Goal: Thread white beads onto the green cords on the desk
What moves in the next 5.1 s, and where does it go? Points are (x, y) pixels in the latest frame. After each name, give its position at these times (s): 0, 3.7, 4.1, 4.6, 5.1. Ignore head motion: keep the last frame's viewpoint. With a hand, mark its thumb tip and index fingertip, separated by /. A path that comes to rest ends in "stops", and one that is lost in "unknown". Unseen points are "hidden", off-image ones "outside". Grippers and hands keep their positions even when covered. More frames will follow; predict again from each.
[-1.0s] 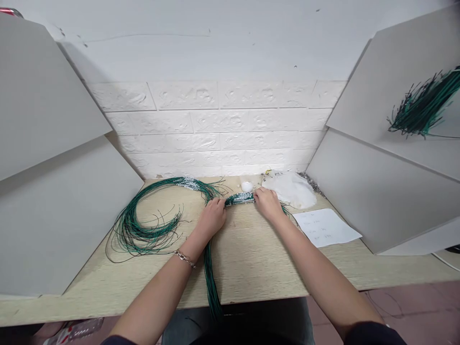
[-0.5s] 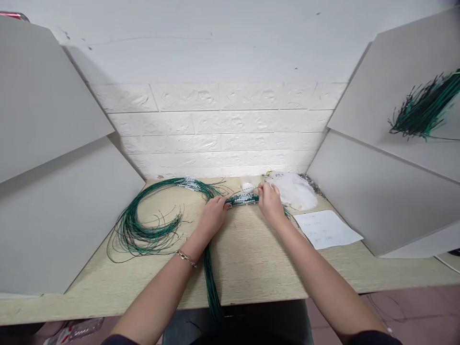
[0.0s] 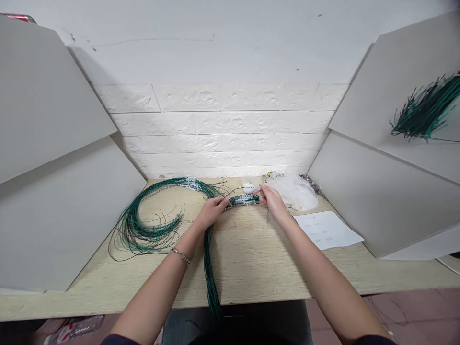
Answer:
green cord with white beads: (248, 194) (305, 293) (223, 227) (235, 213) (239, 206)
left hand: (230, 200)/(231, 208) (239, 212)/(239, 216) (221, 195)/(230, 204) (235, 217)/(235, 216) (234, 209)/(231, 213)
right hand: (262, 186)/(256, 194) (259, 263)/(270, 268) (223, 221)/(221, 223) (235, 209)/(237, 208) (244, 199)/(247, 200)

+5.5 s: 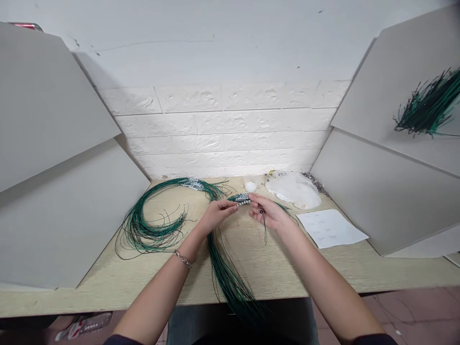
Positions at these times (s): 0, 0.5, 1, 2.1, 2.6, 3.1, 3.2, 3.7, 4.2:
right hand: (250, 196)/(251, 197) (255, 192)/(251, 187) (245, 197)/(246, 202) (243, 200)/(244, 206) (240, 202)/(240, 208) (239, 204)/(239, 208) (238, 206)/(238, 210) (239, 204)/(240, 210) (256, 188)/(250, 191)

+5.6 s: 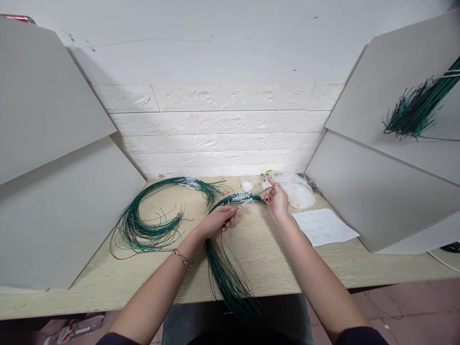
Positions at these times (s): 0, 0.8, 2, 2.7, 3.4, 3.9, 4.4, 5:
green cord with white beads: (247, 202) (246, 204) (242, 202) (276, 191) (359, 134) (208, 137) (174, 184) (188, 182)
left hand: (238, 209)/(239, 216) (240, 212)/(241, 220) (235, 204)/(238, 210) (253, 222)/(259, 231) unknown
right hand: (276, 180)/(268, 179) (278, 178)/(270, 177) (246, 193)/(250, 202) (290, 168)/(286, 170) (447, 91)/(443, 89) (237, 125)/(231, 126) (190, 176)/(187, 174) (202, 177)/(200, 173)

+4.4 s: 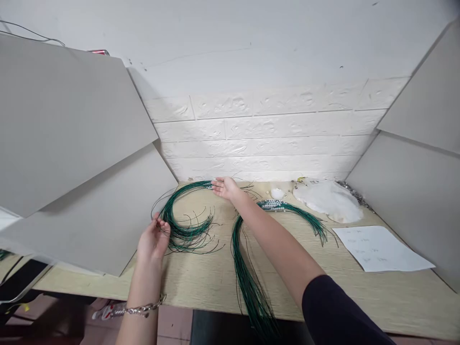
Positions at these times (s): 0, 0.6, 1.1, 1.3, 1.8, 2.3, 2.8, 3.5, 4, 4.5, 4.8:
green cord with white beads: (205, 186) (217, 184) hidden hidden hidden hidden hidden hidden hidden hidden hidden
green cord with white beads: hidden hidden hidden hidden hidden hidden hidden hidden (273, 202) (260, 183) (292, 185)
left hand: (157, 221)/(157, 214) (191, 201)/(189, 190) (208, 204)/(213, 199) (211, 207)/(218, 202) (258, 206)/(257, 210) (259, 205)/(258, 207) (260, 203)/(259, 205) (265, 201)/(262, 208) (265, 200)/(263, 210) (251, 186)/(252, 195) (272, 202)/(270, 209)
right hand: (219, 178)/(217, 176) (231, 180)/(228, 176) (234, 190)/(226, 192) (235, 189)/(226, 190) (283, 186)/(280, 171) (289, 198)/(283, 195) (285, 204)/(279, 203) (284, 205)/(281, 208) (284, 204)/(281, 206) (287, 198)/(286, 205) (304, 186)/(298, 189)

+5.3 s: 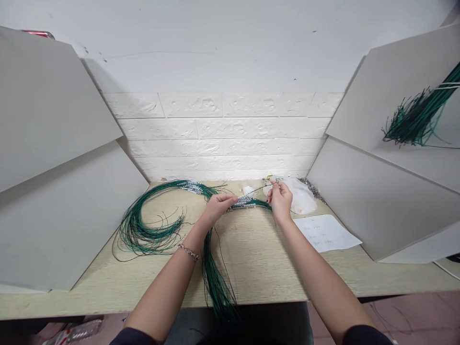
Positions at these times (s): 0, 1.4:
green cord with white beads: (257, 189) (246, 194)
right hand: (275, 183)/(270, 184) (258, 193)/(258, 182)

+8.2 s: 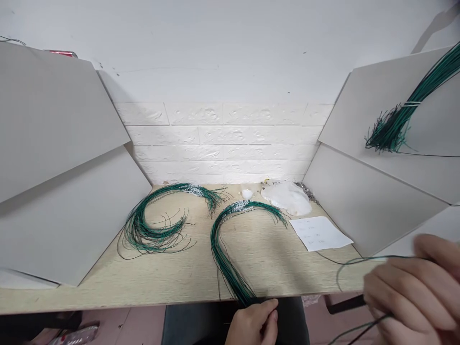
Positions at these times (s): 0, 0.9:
green cord with white beads: (395, 257) (277, 248)
left hand: (272, 314)/(280, 303) (143, 256)/(151, 263)
right hand: outside/(443, 290) (299, 213)/(296, 219)

